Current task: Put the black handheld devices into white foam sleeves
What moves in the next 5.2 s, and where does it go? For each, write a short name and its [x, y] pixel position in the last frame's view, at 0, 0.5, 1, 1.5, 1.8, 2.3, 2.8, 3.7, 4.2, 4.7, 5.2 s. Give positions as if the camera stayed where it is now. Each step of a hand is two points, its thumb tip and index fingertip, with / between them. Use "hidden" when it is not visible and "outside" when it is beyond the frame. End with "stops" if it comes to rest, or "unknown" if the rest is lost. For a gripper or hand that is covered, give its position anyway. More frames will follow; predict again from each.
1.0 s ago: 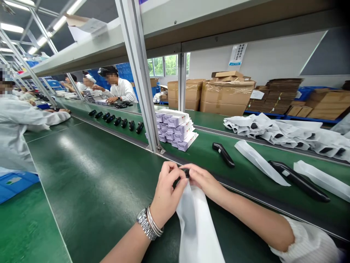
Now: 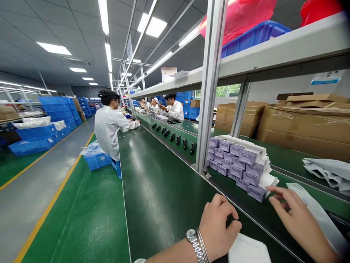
black handheld device: hidden hidden hidden hidden hidden hidden [235, 170] [235, 170] [235, 170] [235, 170] [256, 174]
white foam sleeve: [249, 251] [249, 251] [249, 251] [249, 251] [249, 251] [249, 251] [249, 251] [249, 251] [249, 251] outside outside
left hand: [237, 224]/[238, 221] [243, 228]/[236, 226] [243, 227]/[237, 228] [245, 227]/[240, 231] [246, 228]/[242, 232] [247, 230]/[242, 232] [248, 231]/[242, 232] [250, 234]/[243, 233] [251, 237]/[243, 234] [241, 234]/[235, 231] [237, 230]/[234, 232]
right hand: [270, 199]/[266, 191] [253, 210]/[247, 208] [253, 208]/[248, 209] [256, 207]/[249, 208] [256, 207]/[249, 208] [256, 207]/[250, 208] [256, 207]/[250, 208] [257, 207]/[250, 207] [257, 207]/[250, 208] [257, 207]/[250, 207] [250, 179]/[250, 171]

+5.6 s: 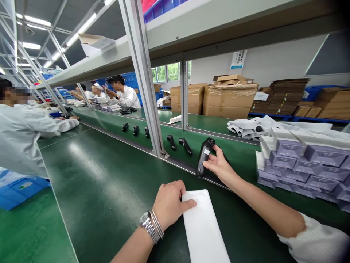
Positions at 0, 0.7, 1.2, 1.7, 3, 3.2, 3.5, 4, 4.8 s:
black handheld device: [205, 156] [208, 168] hidden hidden hidden hidden hidden hidden hidden
black handheld device: [171, 142] [171, 142] [171, 142] [192, 146] hidden hidden hidden hidden hidden
black handheld device: [175, 139] [175, 139] [175, 139] [175, 139] [175, 139] [175, 139] [193, 144] [203, 165] hidden
white foam sleeve: [203, 227] [211, 228] [227, 197] [279, 173] stops
white foam sleeve: hidden hidden [206, 230] [205, 225] [219, 160] [212, 154] [288, 170] stops
white foam sleeve: hidden hidden hidden hidden [204, 228] [204, 226] [201, 220] [204, 225] [207, 145]
left hand: [190, 198]/[183, 199] [197, 193]/[195, 197] [186, 178]/[183, 184] [188, 191]/[186, 200] [187, 189]/[182, 190] [187, 198]/[185, 200] [187, 187]/[186, 197] [194, 191]/[193, 194] [187, 189]/[185, 196]
right hand: [203, 161]/[210, 145] [200, 172]/[205, 152] [208, 161]/[202, 165] [194, 151]/[194, 145] [214, 136]/[213, 142] [204, 137]/[202, 135] [194, 150]/[194, 143] [199, 167]/[204, 149] [204, 145]/[205, 142]

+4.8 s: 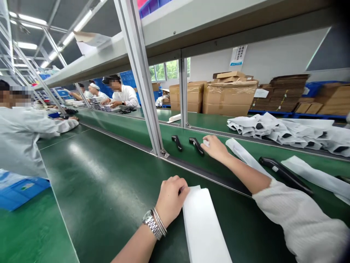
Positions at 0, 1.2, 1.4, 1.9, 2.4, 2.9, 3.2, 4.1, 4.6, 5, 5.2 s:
black handheld device: [177, 142] [177, 142] [177, 142] [198, 149] [196, 170] hidden hidden hidden hidden hidden hidden
black handheld device: [137, 129] [137, 129] [137, 129] [137, 129] [137, 129] [137, 129] [137, 129] [189, 174] hidden hidden hidden
white foam sleeve: [207, 144] [260, 161] [260, 161] [260, 161] [260, 161] [260, 161] [260, 161] [260, 161] [260, 161] hidden hidden
white foam sleeve: [203, 225] [219, 198] [226, 163] [301, 175] stops
white foam sleeve: hidden [204, 229] [206, 226] [202, 219] [208, 226] [226, 187] [274, 173] stops
white foam sleeve: hidden hidden hidden hidden hidden [206, 228] [204, 226] [200, 222] [215, 166] [222, 165] [222, 165]
left hand: [187, 188]/[185, 195] [185, 179]/[183, 183] [191, 199]/[183, 196] [186, 186]/[188, 193] [196, 190]/[195, 194] [186, 182]/[182, 185] [187, 192]/[185, 198] [190, 185]/[190, 190] [184, 179]/[186, 184] [185, 184]/[187, 186] [185, 185]/[185, 188]
right hand: [204, 144]/[204, 140] [201, 160]/[198, 166] [210, 142]/[209, 144] [199, 152]/[200, 140] [197, 169]/[197, 154] [205, 153]/[205, 162] [204, 147]/[204, 146] [192, 172]/[189, 166] [208, 140]/[207, 147] [200, 168]/[195, 169] [199, 170]/[195, 172]

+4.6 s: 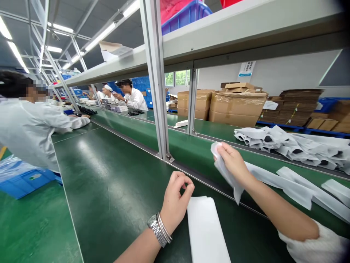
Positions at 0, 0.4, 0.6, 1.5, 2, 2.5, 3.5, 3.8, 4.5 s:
white foam sleeve: [227, 173] [236, 173] stops
left hand: [191, 184]/[193, 189] [191, 189]/[193, 192] [191, 191]/[191, 194] [195, 199]/[192, 202] [196, 201]/[193, 203] [197, 201]/[193, 203] [197, 200]/[195, 203] stops
right hand: [216, 148]/[215, 155] [206, 176]/[200, 176] [205, 178]/[200, 179] [202, 181]/[199, 181] [202, 181]/[199, 182] [203, 181]/[199, 182] [205, 179]/[200, 180] stops

